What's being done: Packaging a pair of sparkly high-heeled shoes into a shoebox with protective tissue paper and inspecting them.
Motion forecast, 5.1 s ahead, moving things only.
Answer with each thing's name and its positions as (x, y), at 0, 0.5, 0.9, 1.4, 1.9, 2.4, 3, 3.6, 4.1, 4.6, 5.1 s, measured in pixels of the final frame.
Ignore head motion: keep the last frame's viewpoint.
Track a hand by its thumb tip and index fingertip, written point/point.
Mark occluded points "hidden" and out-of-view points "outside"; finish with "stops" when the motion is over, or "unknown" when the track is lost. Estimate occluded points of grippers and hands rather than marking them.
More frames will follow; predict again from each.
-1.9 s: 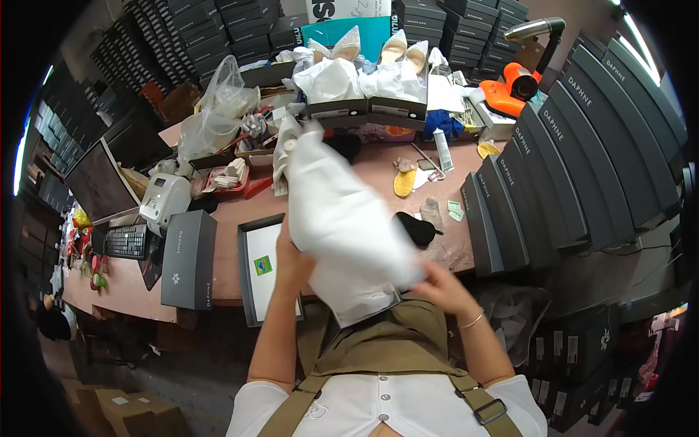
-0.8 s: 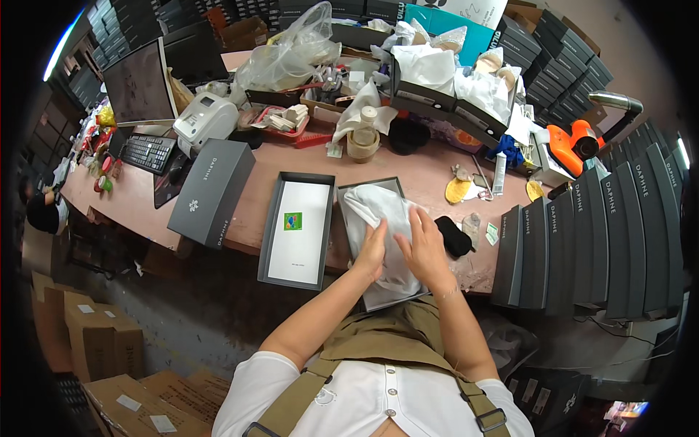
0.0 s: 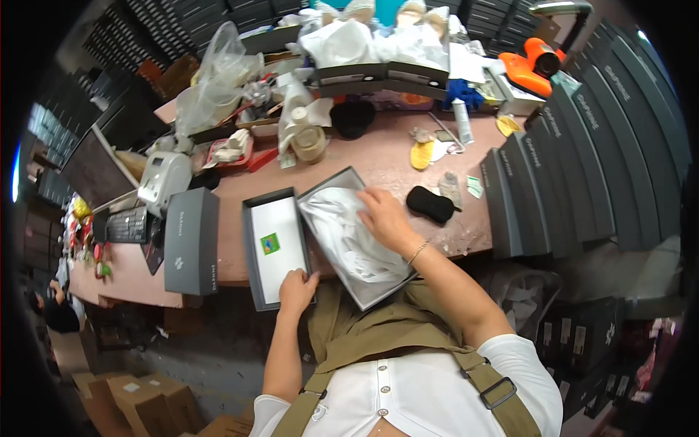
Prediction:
gray shoebox base: (356, 238) (347, 244) (347, 249) (352, 244) (352, 248) hidden hidden hidden hidden hidden hidden
gray Daphne shoebox lid: (276, 248) (377, 211) (346, 233) (354, 233) (359, 238) hidden hidden hidden hidden hidden hidden
gray shoebox base: (206, 244) (206, 244) (206, 244) (206, 244) (206, 244) (206, 244) (206, 244) (207, 243) (346, 252) stops
gray Daphne shoebox lid: (187, 240) (187, 240) (187, 240) (187, 240) (187, 240) (187, 240) (187, 240) (189, 244) (344, 248) (347, 249) (350, 245)
black sponge pad: (430, 204) (430, 204) (430, 204) (430, 204) (430, 204) (430, 204) (430, 204) (430, 204) (430, 204) (421, 173) (429, 125)
left hand: (316, 275)/(303, 279) (335, 263)/(315, 240) (319, 266)/(311, 254) (333, 269)/(335, 257) (335, 274)/(349, 267) (628, 51)/(637, 69) (177, 229)/(148, 237) (185, 279)/(196, 277) (314, 318)/(281, 307) (328, 263)/(322, 255) (322, 276)/(320, 271)
right hand: (357, 220)/(355, 198) (401, 214)/(405, 210) (366, 236)/(377, 231) (375, 232)/(384, 231) (378, 235)/(383, 234) unknown

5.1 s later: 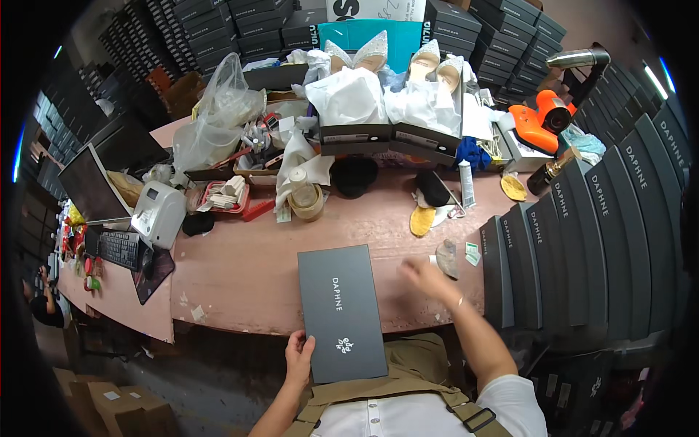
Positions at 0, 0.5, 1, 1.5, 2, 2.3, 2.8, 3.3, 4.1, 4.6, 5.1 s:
gray shoebox base: (342, 316) (390, 346) (383, 294) stops
gray Daphne shoebox lid: (342, 312) (386, 288) (290, 311) stops
sparkly silver high-heeled shoe: hidden hidden hidden (386, 323) (368, 311) (339, 293) (368, 347) (453, 289) (363, 348) (375, 352) (371, 343)
white dust bag: hidden hidden (373, 308) (386, 326) (365, 313) (339, 289) (342, 350) (377, 291) (358, 332) stops
white tissue paper: hidden hidden hidden hidden hidden hidden hidden (431, 259) (350, 299) (371, 317) (383, 298)
left hand: (312, 337)/(310, 329) (323, 328)/(319, 308) (276, 322)/(267, 302) (363, 255)/(363, 254) (307, 312)/(340, 297) (266, 305)/(289, 286) (306, 349)/(306, 332) (368, 350)/(371, 336) (334, 324)/(367, 322) (345, 321)/(377, 322) (347, 318)/(381, 321)
right hand: (400, 271)/(404, 266) (438, 293)/(418, 292) (380, 330)/(382, 318) (401, 322)/(392, 324) (398, 329)/(388, 319) (338, 393)/(328, 376) (397, 355)/(388, 341) (463, 333)/(474, 315) (364, 332)/(365, 326) (383, 339)/(387, 329) (391, 334)/(393, 330)

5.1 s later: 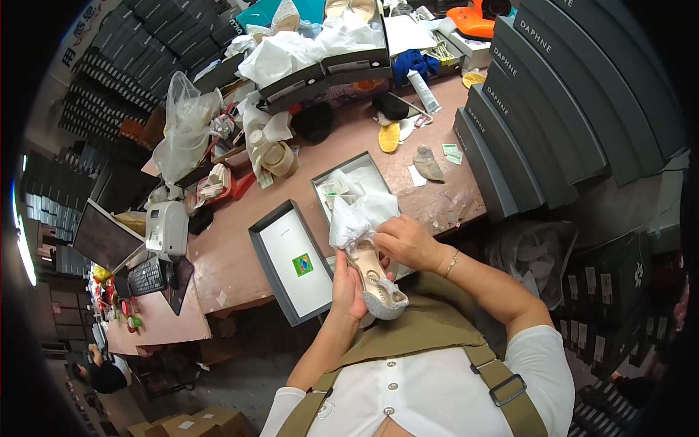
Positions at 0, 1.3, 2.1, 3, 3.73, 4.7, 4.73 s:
sparkly silver high-heeled shoe: (369, 268) (348, 272) (330, 243) (394, 249) (385, 257) (313, 286) (311, 287)
white tissue paper: (360, 216) (367, 214) (535, 250) hidden hidden hidden hidden
left hand: (338, 249)/(372, 242) (347, 240)/(379, 252) (341, 227)/(357, 228) (352, 246)/(390, 235) (365, 263)/(369, 249) (302, 272)/(326, 252) (299, 274)/(322, 252)
right hand: (382, 250)/(381, 245) (374, 243)/(371, 224) (534, 261)/(537, 255) (371, 257)/(362, 214) (347, 250)/(351, 242) (376, 266)/(368, 261) (369, 263)/(362, 258)

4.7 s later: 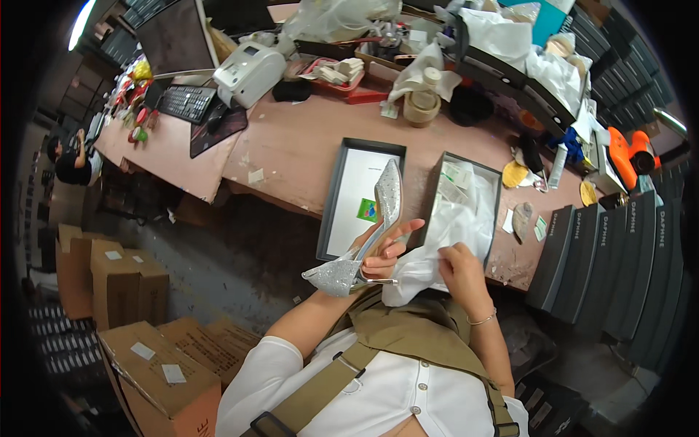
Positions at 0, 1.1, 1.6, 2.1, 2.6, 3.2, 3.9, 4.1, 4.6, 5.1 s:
sparkly silver high-heeled shoe: (369, 238) (421, 200) (403, 199) (364, 203) stops
sparkly silver high-heeled shoe: hidden hidden hidden hidden hidden (511, 191) (465, 192) (436, 211) (400, 225) (449, 274)
white dust bag: (430, 257) (370, 201) (353, 214) stops
white dust bag: (476, 204) (476, 204) (476, 204) (464, 224) (467, 222) (504, 201) (443, 210) (427, 220) (389, 243) (388, 315)
left hand: (385, 224)/(422, 223) (368, 215)/(362, 190) (359, 196)/(363, 186) (469, 210)/(477, 192) (463, 207)/(459, 201) (469, 202)/(475, 190) (447, 223)/(445, 202) (419, 246)/(422, 233) (379, 257)/(386, 242) (371, 289)/(391, 267)
right hand: (440, 261)/(438, 252) (474, 228)/(448, 214) (434, 235)/(428, 210) (471, 210)/(473, 198) (483, 198)/(487, 196) (528, 197)/(530, 182) (484, 244)/(487, 228) (482, 235)/(481, 208) (469, 283)/(474, 268) (511, 272)/(489, 244)

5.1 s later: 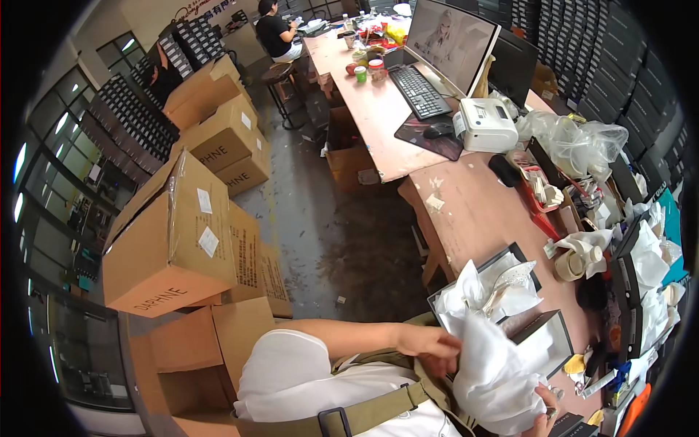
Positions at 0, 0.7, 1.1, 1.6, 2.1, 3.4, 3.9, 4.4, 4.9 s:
sparkly silver high-heeled shoe: (505, 388) (549, 391) (543, 382) (551, 403) (551, 382) (490, 374) (493, 364) (513, 360) (506, 342)
white dust bag: (494, 377) (511, 280) (508, 279) (565, 291) (518, 387) stops
white tissue paper: hidden hidden (547, 345) (569, 366) (573, 352) (534, 321) (528, 366) stops
left hand: (456, 354)/(470, 352) (466, 226)/(473, 217) (501, 293)/(513, 273) (550, 284)/(563, 270) (539, 360)/(547, 360) (510, 342)/(510, 366) (505, 350)/(501, 369) (515, 325)/(524, 346) (521, 330)/(522, 318)
right hand: (537, 416)/(539, 390) (562, 419)/(567, 401) (556, 422)/(559, 405) outside/(550, 431) (523, 431)/(536, 418) (523, 366)/(531, 363) (511, 356)/(513, 352) (509, 364)/(525, 347) (510, 311)/(517, 300)

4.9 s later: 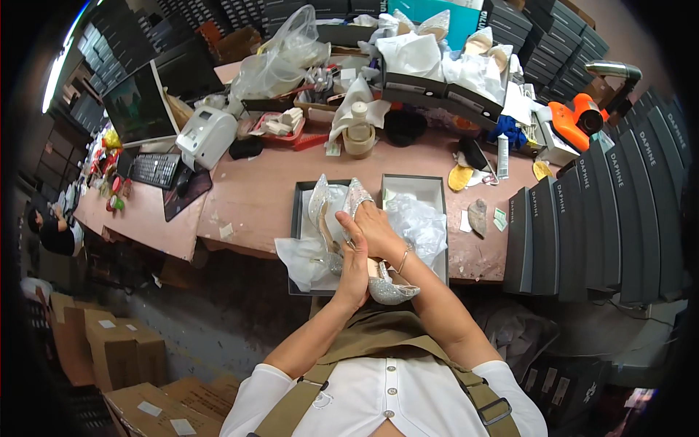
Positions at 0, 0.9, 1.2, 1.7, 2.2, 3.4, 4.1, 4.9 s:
sparkly silver high-heeled shoe: (324, 224) (323, 227) (311, 224) (402, 260) (412, 276) (396, 281) (396, 236) (397, 256)
sparkly silver high-heeled shoe: (371, 249) (287, 256) (286, 253) (342, 259) (356, 274) (350, 282) (341, 240) (350, 263)
left hand: (358, 235)/(360, 220) (275, 251)/(298, 249) (278, 251)/(305, 234) (333, 262)/(354, 267) (348, 278)/(365, 279) (337, 303)/(341, 282) (351, 257)/(356, 240) (343, 237)/(369, 247)
right hand: (342, 231)/(340, 217) (335, 272)/(336, 247) (330, 296)/(326, 272) (410, 258)/(403, 251) (423, 275)/(417, 265) (415, 308)/(402, 288) (406, 235)/(396, 238) (408, 233)/(389, 236)

